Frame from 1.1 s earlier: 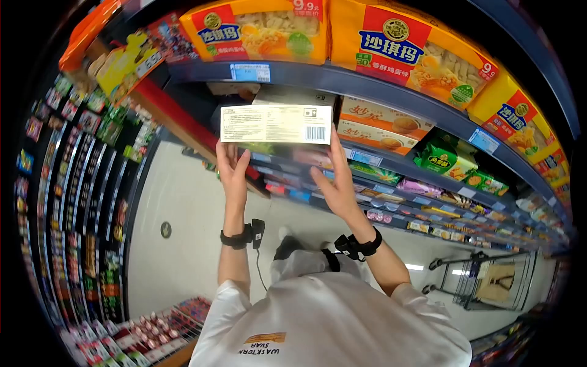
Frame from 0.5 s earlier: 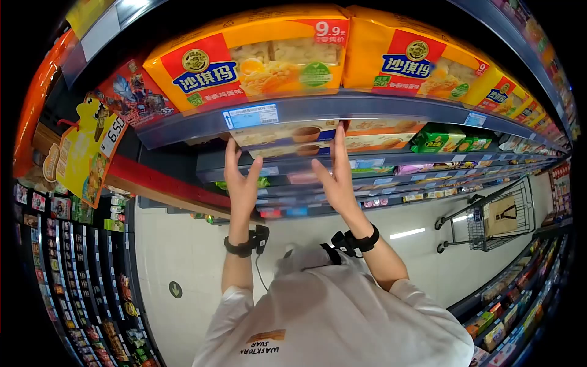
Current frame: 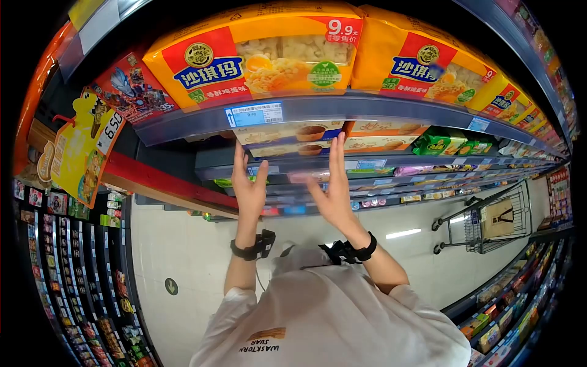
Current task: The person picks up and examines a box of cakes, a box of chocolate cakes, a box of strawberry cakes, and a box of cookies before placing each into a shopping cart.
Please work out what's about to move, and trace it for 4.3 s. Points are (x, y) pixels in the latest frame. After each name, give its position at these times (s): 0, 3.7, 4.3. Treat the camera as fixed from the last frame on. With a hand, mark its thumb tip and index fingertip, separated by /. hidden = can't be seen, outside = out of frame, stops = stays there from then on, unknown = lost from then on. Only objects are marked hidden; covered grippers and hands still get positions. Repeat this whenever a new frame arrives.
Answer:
left hand: (266, 161)/(240, 138) (549, 266)/(551, 263) (517, 226)/(517, 225)
right hand: (311, 175)/(337, 136) (513, 266)/(511, 264) (511, 233)/(508, 233)

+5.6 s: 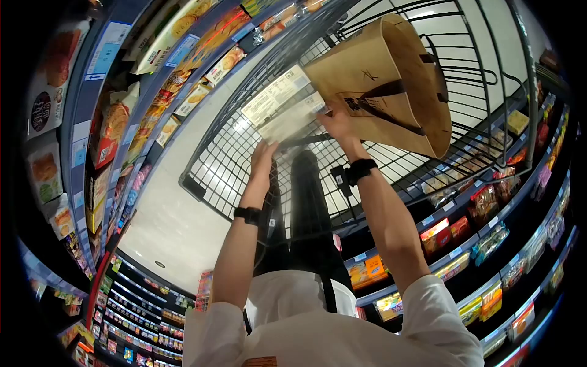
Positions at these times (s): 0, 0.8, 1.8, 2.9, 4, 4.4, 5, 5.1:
cream and purple cake box: (293, 119) outside outside (130, 335) (91, 309) (87, 308) stops
left hand: (278, 142)/(266, 137) outside outside (138, 342)/(136, 339) (95, 311)/(93, 310) stops
right hand: (315, 115)/(325, 102) outside/(439, 351) outside (127, 337)/(122, 333) (95, 314)/(88, 312) (93, 313)/(85, 309) stops

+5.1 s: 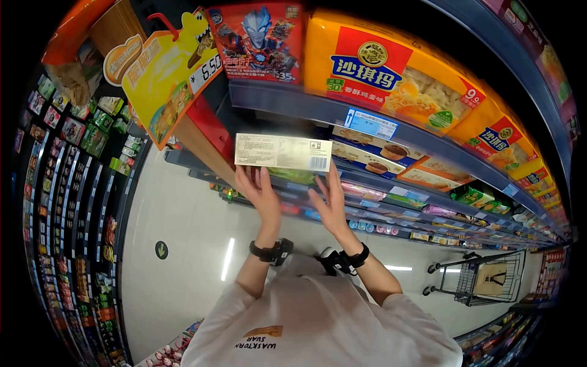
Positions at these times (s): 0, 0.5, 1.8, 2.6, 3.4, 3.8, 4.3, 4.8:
cream and purple cake box: (283, 152) (282, 150) (287, 134) stops
left hand: (262, 169)/(238, 159) (270, 160)/(245, 156) (279, 155)/(270, 147) (340, 156)/(327, 138) (347, 158)/(329, 139) stops
right hand: (311, 190)/(329, 157) (309, 191)/(329, 156) (308, 186)/(319, 157) (378, 190)/(393, 177) (387, 193)/(401, 178) (386, 191)/(404, 175) (383, 191)/(401, 174) (395, 187)/(414, 170)

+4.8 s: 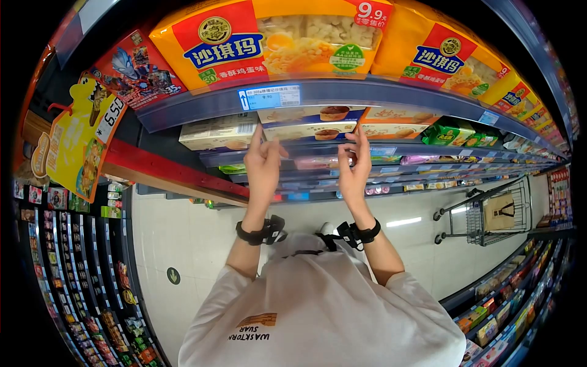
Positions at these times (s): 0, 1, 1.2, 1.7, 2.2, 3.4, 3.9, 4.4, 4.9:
left hand: (276, 139)/(261, 124) (280, 138)/(262, 126) (278, 139)/(263, 125) (275, 143)/(265, 126) (283, 148)/(267, 129) (269, 150)/(261, 133) (270, 150)/(265, 137) (278, 151)/(268, 136) (279, 152)/(270, 137)
right hand: (343, 151)/(360, 126) (345, 152)/(359, 128) (341, 153)/(357, 130) (336, 155)/(355, 131) (373, 147)/(384, 133) (346, 160)/(346, 153) (345, 160)/(344, 154) (363, 152)/(364, 142) (428, 134)/(437, 125)

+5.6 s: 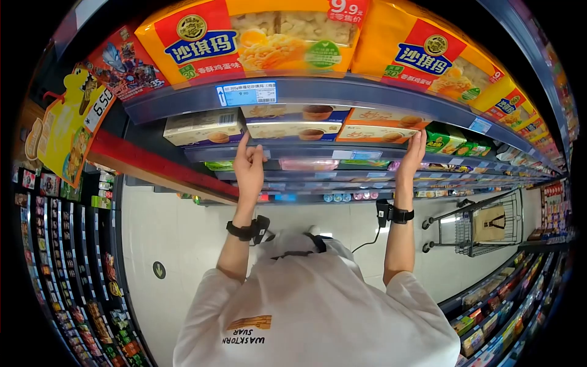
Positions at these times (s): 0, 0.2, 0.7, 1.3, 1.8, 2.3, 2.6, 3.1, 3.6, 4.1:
left hand: (260, 148)/(252, 133) (260, 148)/(251, 133) (258, 150)/(246, 135) (255, 151)/(246, 138) (250, 150)/(241, 137) (252, 158)/(246, 147) (254, 187)/(250, 178) (305, 235)/(303, 234) (418, 293)/(418, 292) (467, 308)/(466, 308)
right hand: (420, 134)/(420, 127) (421, 133)/(419, 126) (418, 132)/(419, 125) (415, 131)/(417, 120) (412, 130)/(413, 121) (411, 132)/(417, 123) (413, 150)/(422, 138) (401, 241)/(411, 229) (433, 315)/(438, 310) (456, 326)/(458, 324)

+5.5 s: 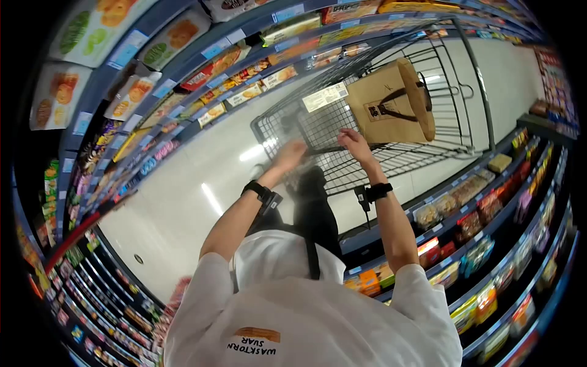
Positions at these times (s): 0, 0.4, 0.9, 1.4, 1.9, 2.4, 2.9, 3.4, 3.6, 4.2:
cream and purple cake box: (325, 96) (325, 96) (324, 100) (338, 108) (199, 226) (130, 346) (121, 334) (81, 304) (79, 299) (71, 288)
left hand: (304, 150)/(302, 146) (321, 134)/(305, 125) (323, 119)/(300, 111) (330, 128)/(310, 111) (197, 301)/(132, 287) (151, 364)/(132, 362) (133, 353)/(125, 346) (93, 326)/(90, 322) (90, 319)/(88, 315) (79, 301)/(77, 299)
right hand: (341, 138)/(338, 132) (341, 103)/(343, 95) (339, 99)/(342, 90) (368, 106)/(365, 104) (339, 285)/(331, 169) outside/(118, 348) (113, 342)/(100, 328) (70, 299)/(63, 288) (67, 294)/(61, 284) (67, 289)/(62, 283)

